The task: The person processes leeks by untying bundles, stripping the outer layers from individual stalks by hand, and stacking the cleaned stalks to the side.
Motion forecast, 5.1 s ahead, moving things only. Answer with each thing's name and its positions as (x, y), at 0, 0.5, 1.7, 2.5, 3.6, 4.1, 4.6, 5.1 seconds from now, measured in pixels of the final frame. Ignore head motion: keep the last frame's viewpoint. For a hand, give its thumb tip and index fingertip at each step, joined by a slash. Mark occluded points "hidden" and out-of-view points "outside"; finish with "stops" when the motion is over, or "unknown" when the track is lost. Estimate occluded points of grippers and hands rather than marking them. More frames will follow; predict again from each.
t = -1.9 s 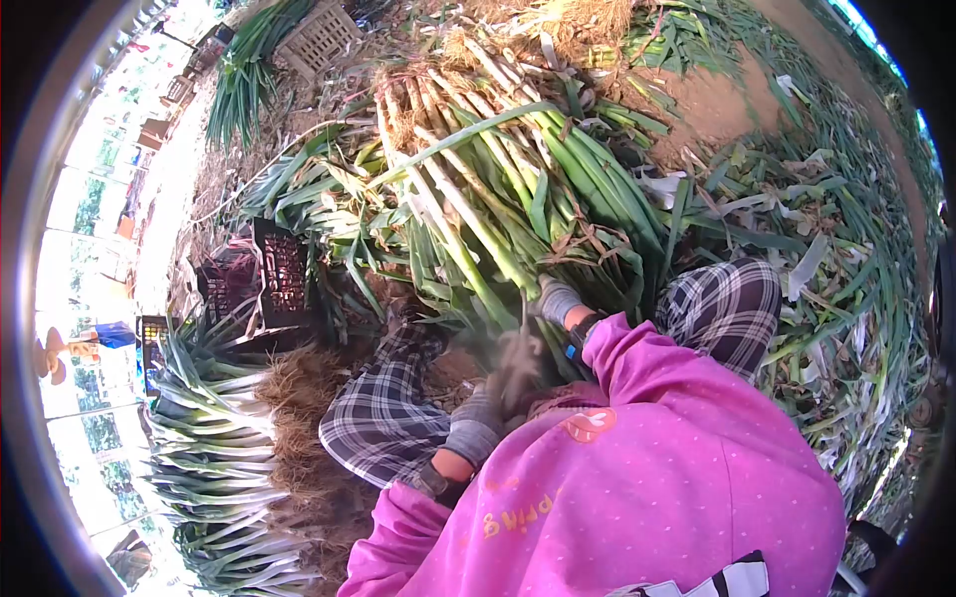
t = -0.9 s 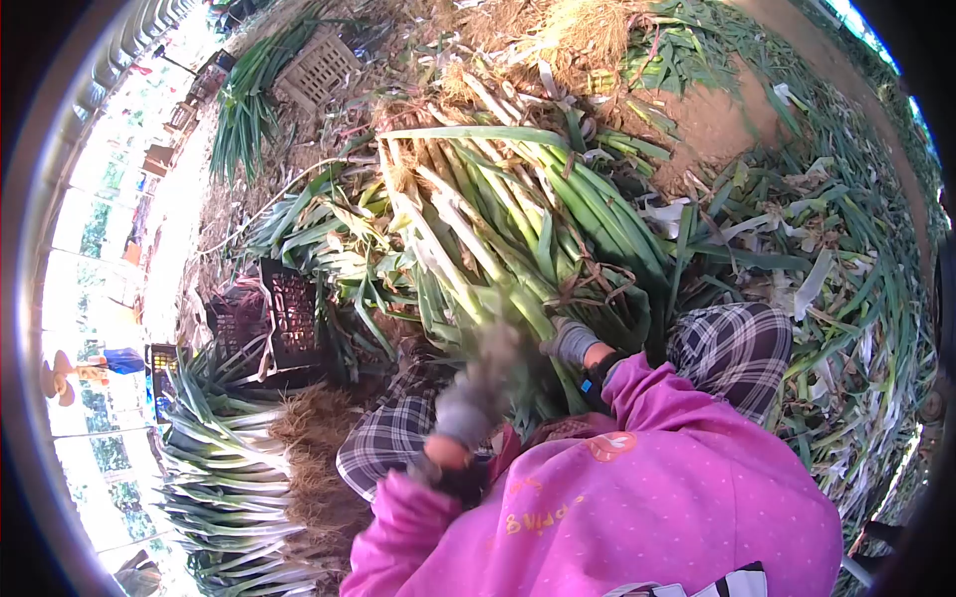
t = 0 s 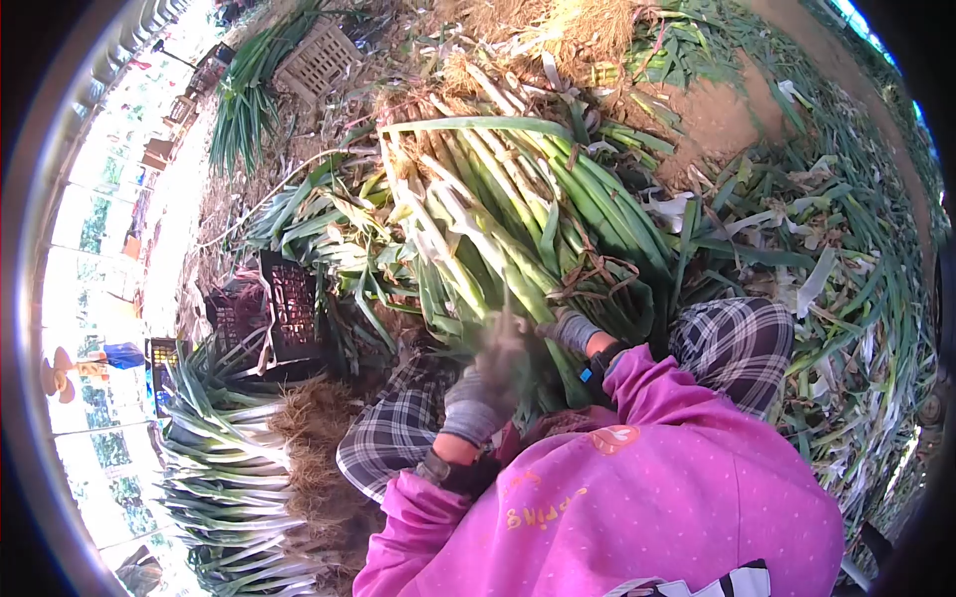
pair of leeks with roots: (520, 287) (513, 288) (513, 284) (512, 278) (496, 286) (542, 262) (549, 265) (582, 269)
yellowish leek peelings: hidden hidden hidden hidden hidden hidden (477, 257) (304, 77)
left hand: (513, 391)/(484, 356) (473, 284)/(448, 267) (491, 313)/(472, 279) (502, 313)/(488, 285) (490, 414)/(459, 396) (436, 269)/(423, 246) (515, 276)/(470, 240) (292, 42)/(286, 43)
right hand: (537, 333)/(550, 316) (536, 338)/(550, 316) (532, 275)/(532, 266) (526, 291)/(540, 284) (515, 316)/(524, 289) (544, 303)/(563, 288) (556, 294)/(566, 286) (596, 310)/(577, 297)

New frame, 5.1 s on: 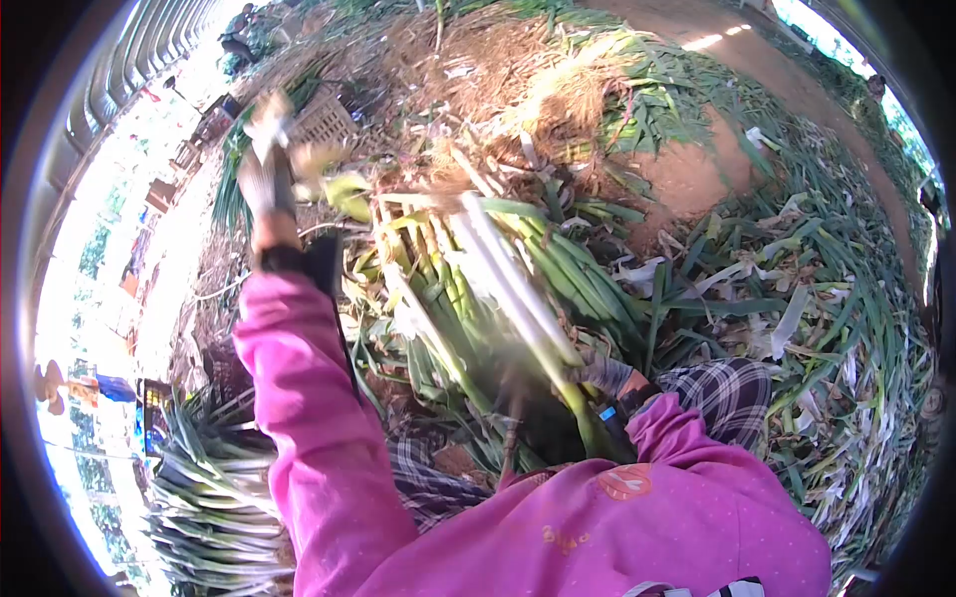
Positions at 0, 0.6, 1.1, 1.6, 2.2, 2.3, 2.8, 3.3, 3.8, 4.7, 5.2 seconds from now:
pair of leeks with roots: (547, 340) (549, 306) (596, 264) (630, 295) (661, 281) (656, 279) (680, 292) (633, 344) hidden (224, 549) hidden
white and green leek sheath: hidden (419, 316) (478, 204) (522, 203) outside hidden hidden hidden hidden hidden hidden
white strip of leek skin: hidden hidden hidden hidden (478, 271) (474, 275) (412, 222) (315, 225) (436, 320) stops
left hand: (302, 135)/(296, 132) (459, 356)/(441, 357) (511, 307)/(462, 255) (495, 190)/(500, 175) outside unknown
right hand: (559, 375)/(544, 365) (562, 350)/(549, 335) (580, 292)/(564, 260) (577, 266)/(555, 229) (612, 212)/(587, 177) (609, 214)/(584, 179) (653, 249)/(627, 211) (599, 333)/(561, 285) (596, 239)/(569, 222) (546, 299)/(541, 290) (522, 325)/(527, 299)

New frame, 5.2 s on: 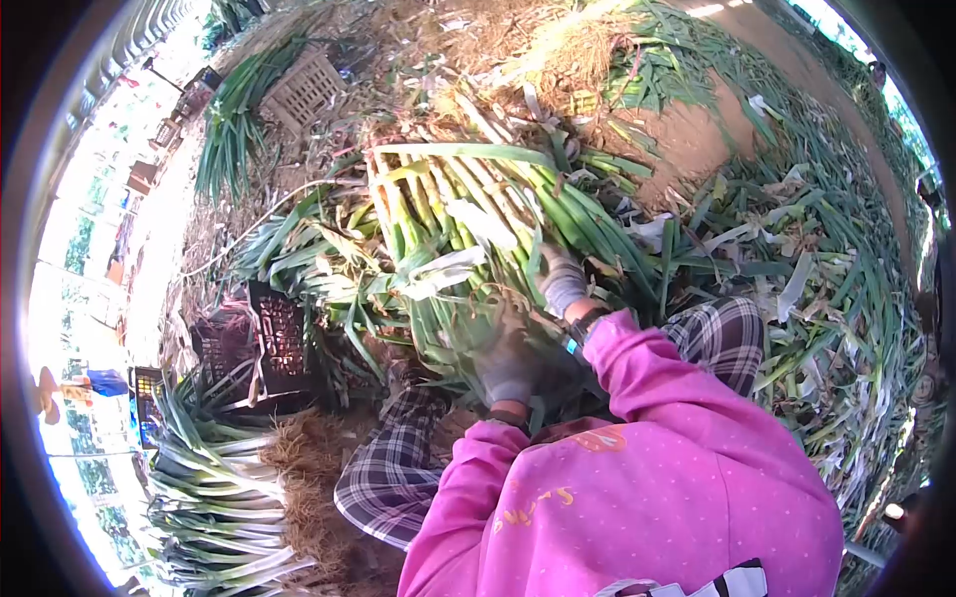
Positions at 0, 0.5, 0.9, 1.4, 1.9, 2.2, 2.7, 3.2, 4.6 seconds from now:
pair of leeks, one thick and one thin: (515, 246) (515, 246) (554, 282) (540, 265) (518, 285) (533, 283) (549, 286) (545, 271) (623, 283)
left hand: (526, 356)/(504, 333) (519, 352)/(495, 322) (549, 394)/(521, 365) (539, 392)/(514, 359) (525, 385)/(495, 354) (538, 423)/(513, 387) (562, 394)/(540, 362) (519, 282)/(492, 267) (564, 403)/(554, 360)
right hand: (536, 278)/(542, 249) (571, 368)/(565, 351) (553, 424)/(547, 425) (558, 292)/(557, 289) (521, 319)/(531, 309) (542, 320)/(543, 301) (554, 325)/(560, 298) (549, 336)/(554, 315) (622, 301)/(617, 287)

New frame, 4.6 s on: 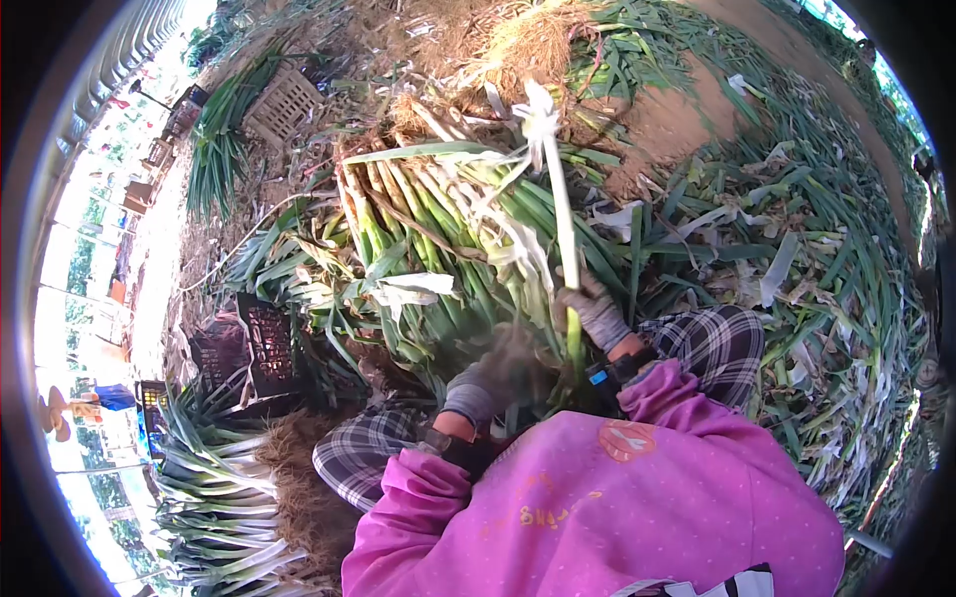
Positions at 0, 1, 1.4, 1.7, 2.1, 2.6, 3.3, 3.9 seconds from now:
pair of leeks, one thick and one thin: (565, 276) (517, 271) (511, 286) (529, 286) (534, 289) (544, 309) (508, 334) (539, 343)
long green outer leek leaves: hidden hidden hidden hidden hidden hidden (400, 239) (417, 286)
left hand: (513, 397)/(503, 355) (498, 325)/(459, 299) (485, 338)/(452, 315) (495, 303)/(476, 282) (480, 278)/(468, 261) (500, 429)/(497, 408) (501, 345)/(501, 289) (329, 230)/(339, 218)
right hand: (564, 294)/(561, 280) (511, 296)/(519, 285) (506, 320)/(521, 310) (518, 338)/(537, 331) (521, 351)/(541, 337) (542, 322)/(549, 320) (537, 363)/(524, 350) (536, 394)/(536, 355)

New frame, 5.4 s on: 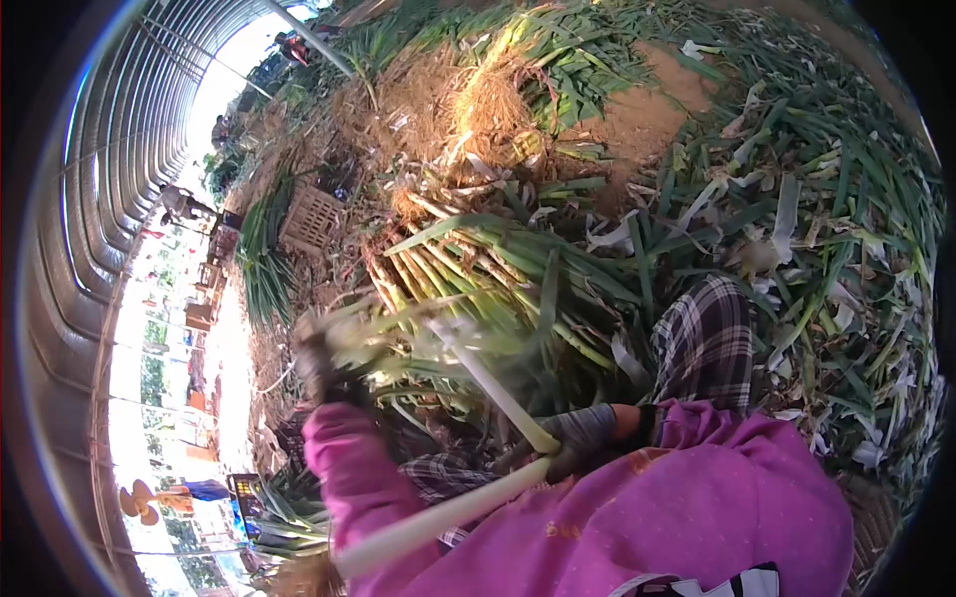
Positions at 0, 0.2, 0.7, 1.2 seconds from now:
pair of leeks, one thick and one thin: (520, 455) (524, 426) (522, 471) (526, 458)
long green outer leek leaves: (391, 331) (373, 353) (505, 300) (645, 243)
thin pale leek peel: hidden hidden (502, 323) (322, 304)
left hand: (309, 323)/(311, 316) (244, 309)/(244, 303) (502, 357)/(491, 304) (282, 304)/(276, 310)
right hand: (550, 478)/(528, 470) (543, 445)/(539, 436) (551, 485)/(522, 474) (549, 478)/(535, 466)

